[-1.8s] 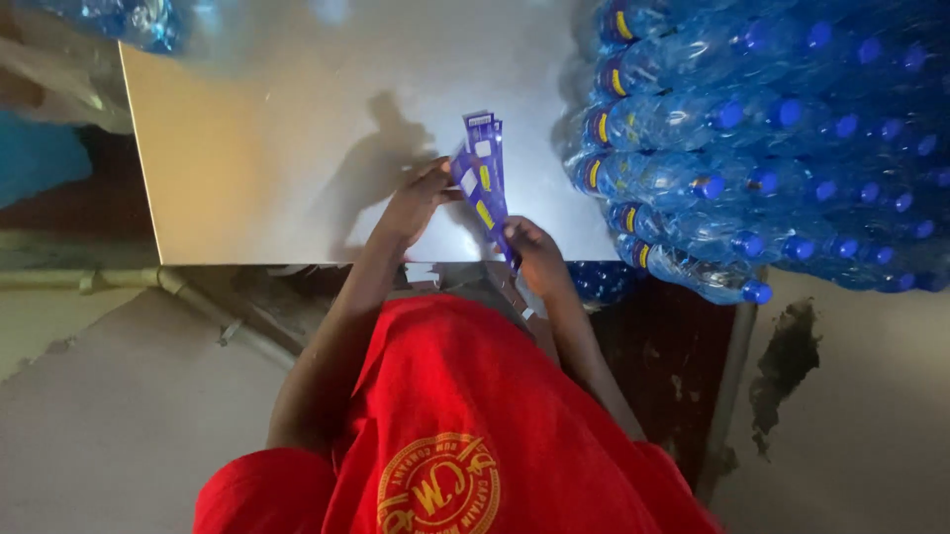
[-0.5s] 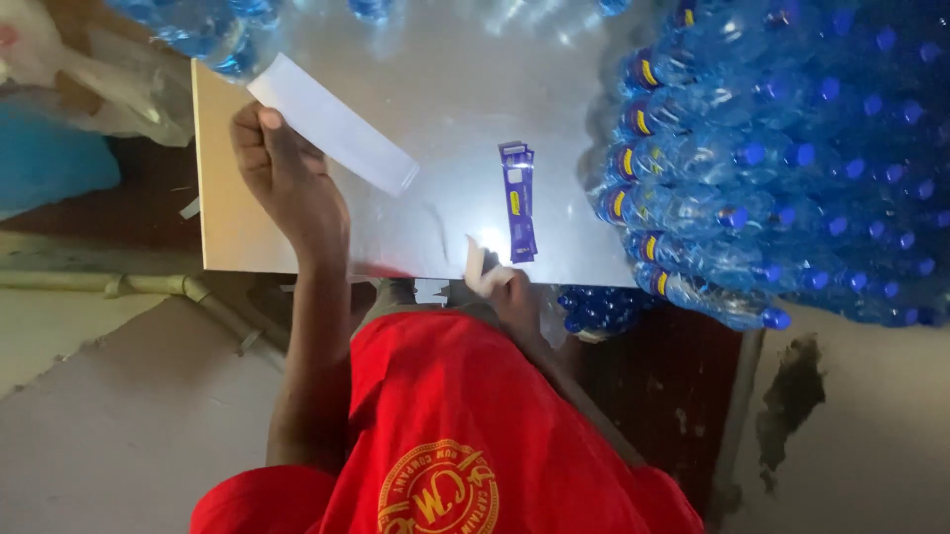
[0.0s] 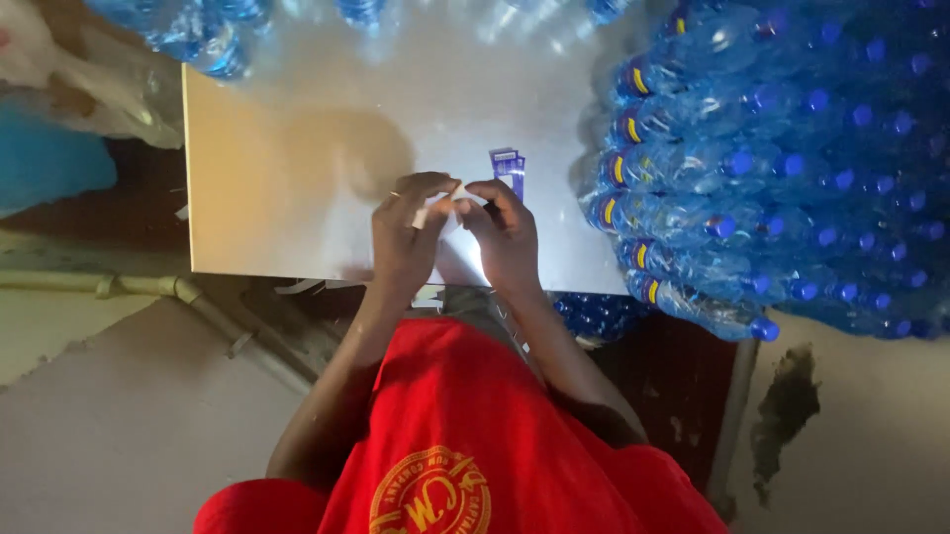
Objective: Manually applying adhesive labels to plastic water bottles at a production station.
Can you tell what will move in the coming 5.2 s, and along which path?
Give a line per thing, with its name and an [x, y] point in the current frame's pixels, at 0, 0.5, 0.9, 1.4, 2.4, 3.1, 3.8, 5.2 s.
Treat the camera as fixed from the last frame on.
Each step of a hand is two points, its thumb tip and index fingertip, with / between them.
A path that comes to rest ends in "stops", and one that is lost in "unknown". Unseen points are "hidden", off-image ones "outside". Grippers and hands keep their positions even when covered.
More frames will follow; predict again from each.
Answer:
purple adhesive label: [450, 205] [741, 165] [533, 140] [489, 147] [431, 232] [428, 233] [405, 251] [507, 310]
clear blue-capped water bottle: hidden hidden hidden [411, 173] [425, 179] [425, 179] [393, 201] [573, 243]
left hand: [462, 198]/[455, 182] [418, 267]/[413, 252] [406, 55]/[342, 12] [439, 179]/[390, 170] [413, 223]/[409, 229] [411, 222]/[406, 229] [379, 242]/[390, 248] [517, 332]/[524, 272]
right hand: [464, 205]/[465, 195] [781, 206]/[767, 206] [563, 224]/[568, 197] [537, 195]/[547, 180] [478, 210]/[478, 223] [467, 208]/[469, 216] [417, 220]/[416, 215] [546, 257]/[546, 203]

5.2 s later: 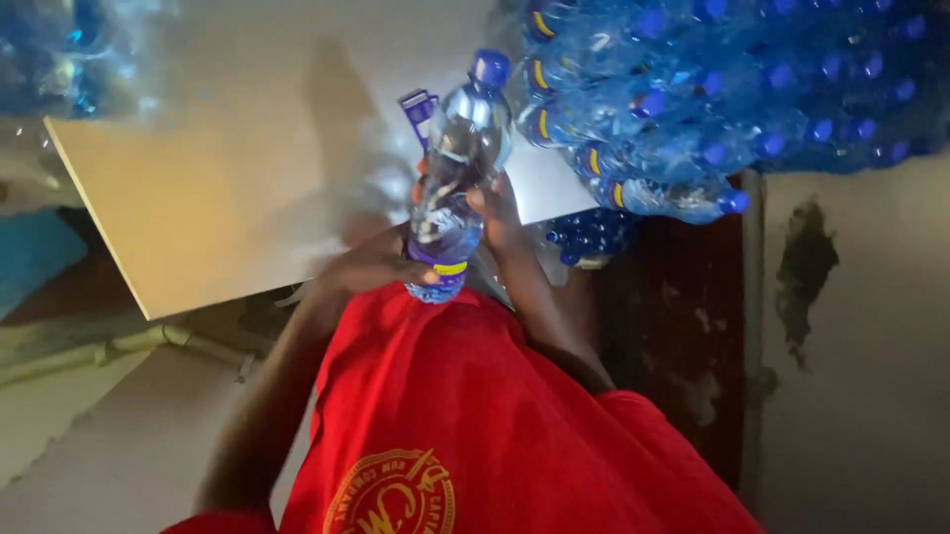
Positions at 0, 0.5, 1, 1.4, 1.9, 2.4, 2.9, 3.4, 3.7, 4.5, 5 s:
stack of purple labels: [420, 116] [420, 116] [420, 116] [444, 150] [426, 145] stops
purple adhesive label: [439, 267] [506, 211] [555, 169] stops
clear blue-capped water bottle: [457, 178] [610, 196] [601, 170] stops
purple adhesive label: hidden hidden hidden hidden [442, 181] [412, 176] [343, 134] [294, 130] [330, 183] [487, 29] [387, 123]
white backing paper strip: hidden hidden hidden hidden hidden hidden [417, 169] [352, 275] hidden hidden hidden
left hand: [453, 287]/[453, 220] [557, 221]/[561, 175] [467, 178]/[451, 158] [372, 165]/[357, 153] [411, 133]/[435, 120] [410, 162]/[408, 160] [318, 136]/[321, 139] [264, 132]/[249, 124] [348, 171]/[328, 152] [112, 114]/[3, 122] [274, 157]/[235, 162]
right hand: [458, 199]/[446, 141] [567, 197]/[629, 198] [468, 205]/[483, 189] [465, 186]/[472, 189] [467, 206]/[459, 204] [443, 153]/[446, 153] [415, 180]/[434, 157] [382, 212]/[387, 178] [347, 166]/[349, 149] [496, 120]/[503, 96] [432, 168]/[459, 130]

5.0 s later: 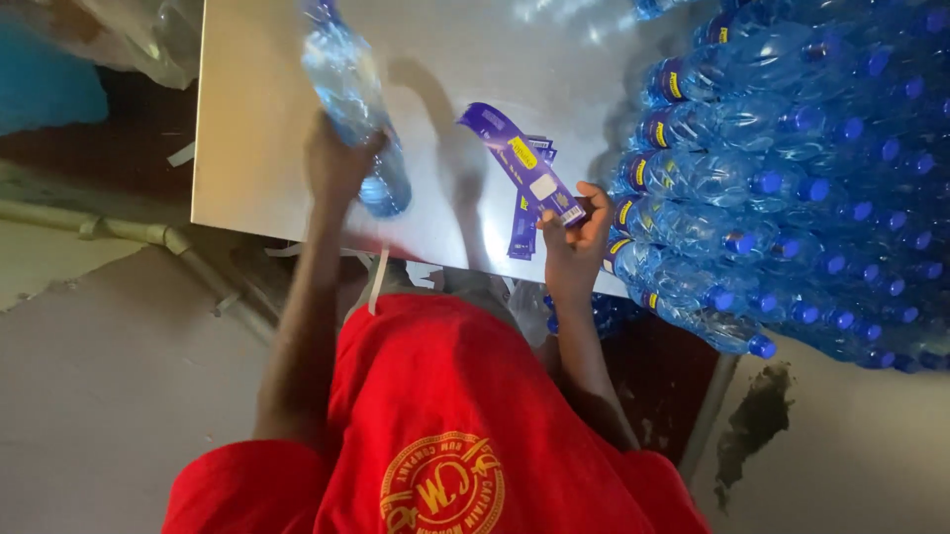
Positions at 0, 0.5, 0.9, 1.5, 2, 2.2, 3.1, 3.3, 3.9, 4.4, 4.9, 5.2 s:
purple adhesive label: [522, 157] [401, 179] [418, 219] [422, 213] [422, 214] [421, 213] [397, 215] [398, 217] [416, 232] [472, 242] [569, 290] [608, 308]
clear blue-capped water bottle: [353, 111] [424, 152] [424, 152] [424, 152] [424, 152] [424, 152] [401, 160] [402, 164] [433, 172] [544, 167] [594, 310] [655, 337]
left hand: [386, 133]/[345, 120] [414, 203]/[388, 172] [399, 212]/[388, 208] [407, 214]/[398, 211] [409, 207]/[397, 211] [406, 207]/[396, 210] [376, 218]/[387, 213] [378, 217]/[387, 218] [382, 208]/[381, 212] [501, 262]/[449, 188] [540, 306]/[556, 264] [571, 333]/[593, 294]
right hand: [545, 212]/[577, 191] [443, 217]/[447, 200] [455, 216]/[460, 223] [469, 203]/[471, 207] [471, 210]/[471, 216] [466, 206]/[467, 211] [415, 213]/[418, 201] [428, 242]/[417, 203] [443, 149]/[413, 144] [543, 180]/[496, 134] [542, 292]/[593, 290] [616, 323]/[664, 348]

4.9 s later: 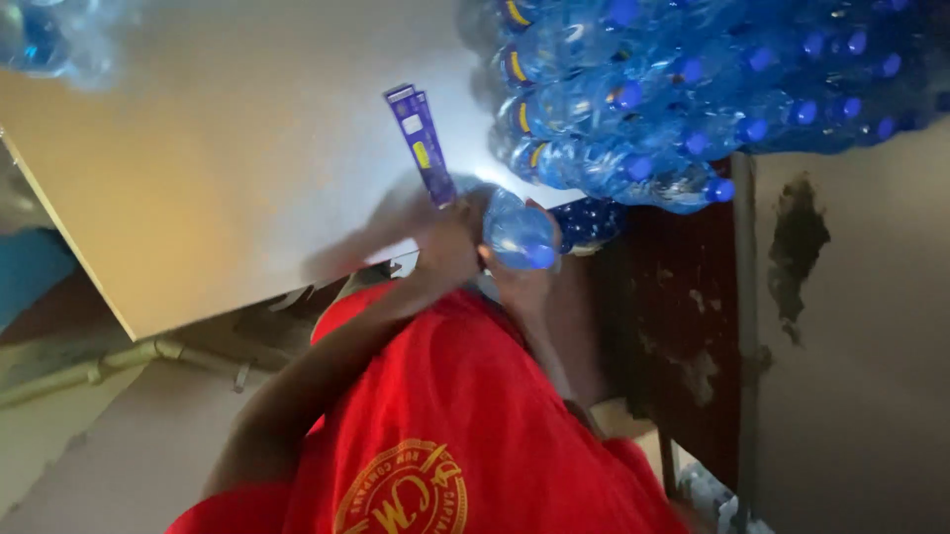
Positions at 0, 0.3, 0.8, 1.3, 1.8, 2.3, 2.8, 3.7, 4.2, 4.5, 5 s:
stack of purple labels: [420, 147] [420, 147] [420, 147] [414, 149] [417, 146] [422, 143] [388, 147] stops
purple adhesive label: [496, 222] [559, 214] [559, 197] stops
clear blue-capped water bottle: [520, 233] [609, 222] [611, 201] stops
purple adhesive label: hidden hidden hidden hidden hidden hidden [414, 191] [373, 188] [90, 120] [311, 167] [397, 116]
white backing paper strip: hidden hidden hidden hidden hidden hidden hidden [383, 172] [364, 248] [358, 251] [345, 259]
left hand: [493, 246]/[488, 197] [540, 254]/[543, 206] [525, 223]/[518, 189] [378, 200]/[372, 191] [345, 162]/[337, 151] [339, 170]/[335, 160] [394, 132]/[417, 122] [372, 175]/[378, 176] [83, 144]/[49, 134] [284, 164]/[276, 148] [198, 194]/[213, 200]
right hand: [471, 237]/[524, 209] [576, 223]/[633, 225] [567, 214]/[626, 211] [422, 170]/[437, 170] [466, 157]/[465, 158] [454, 156]/[459, 156] [426, 208]/[414, 179] [366, 187]/[371, 164] [400, 264]/[406, 262] [322, 184]/[322, 155] [458, 90]/[468, 94]

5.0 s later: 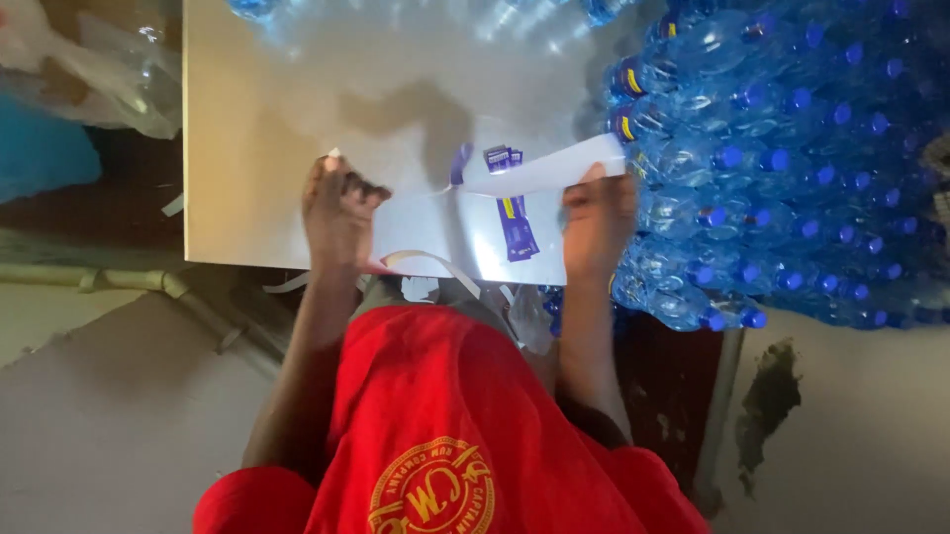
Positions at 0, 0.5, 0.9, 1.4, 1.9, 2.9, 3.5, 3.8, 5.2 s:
purple adhesive label: [537, 172] [584, 126] [513, 157] [387, 160] [403, 227] [398, 225] [366, 233] [367, 233] [473, 241]
clear blue-capped water bottle: hidden hidden [307, 63] [394, 180] [399, 172] [399, 172] [373, 186] [374, 185] [510, 152]
left hand: [343, 164]/[354, 174] [265, 40]/[160, 1] [343, 44]/[264, 23] [419, 219]/[367, 177] [380, 229]/[375, 231] [378, 231]/[371, 226] [345, 232]/[347, 229] [345, 227]/[347, 229] [495, 262]/[448, 200]
right hand: [597, 173]/[602, 178] [578, 208]/[587, 187] [543, 203]/[553, 187] [439, 202]/[450, 173] [449, 224]/[451, 225] [446, 220]/[445, 227] [412, 223]/[398, 228] [402, 210]/[394, 225] [494, 183]/[499, 140]

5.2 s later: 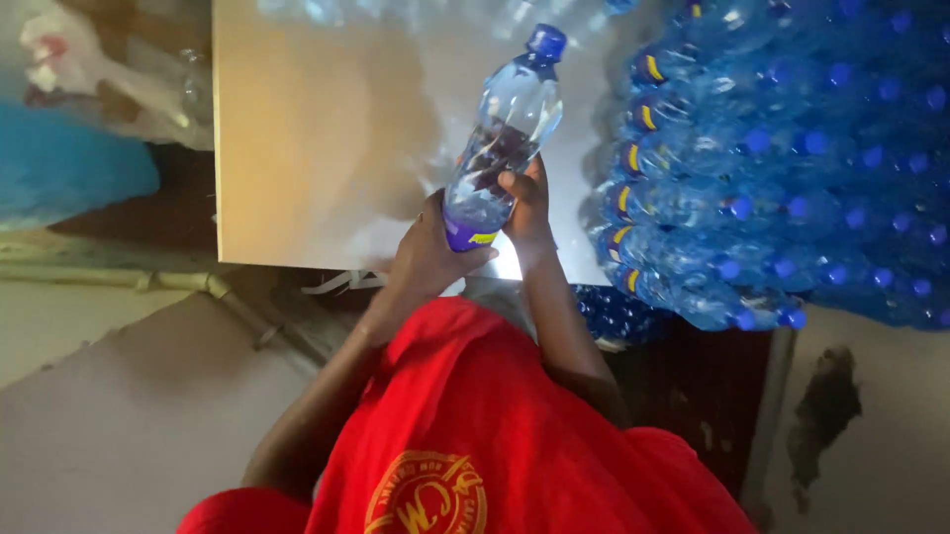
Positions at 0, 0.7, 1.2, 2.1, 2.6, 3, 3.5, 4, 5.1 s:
purple adhesive label: [472, 233] [564, 142] [611, 97] stops
clear blue-capped water bottle: [502, 141] [626, 119] [663, 69] stops
purple adhesive label: hidden hidden hidden [544, 170] [514, 182] [348, 77] [460, 193] [802, 161] [454, 142]
left hand: [499, 255]/[453, 195] [598, 150]/[598, 87] [597, 107]/[591, 48] [538, 156]/[542, 157] [502, 167]/[506, 170] [325, 92]/[322, 81] [461, 174]/[450, 168] [467, 242]/[456, 211] [461, 180]/[419, 175]
right hand: [491, 174]/[498, 132] [571, 204]/[589, 184] [517, 205]/[532, 195] [573, 183]/[571, 168] [488, 197]/[529, 168] [466, 271]/[475, 244] [481, 193]/[483, 183] [800, 193]/[794, 192] [497, 179]/[504, 164]

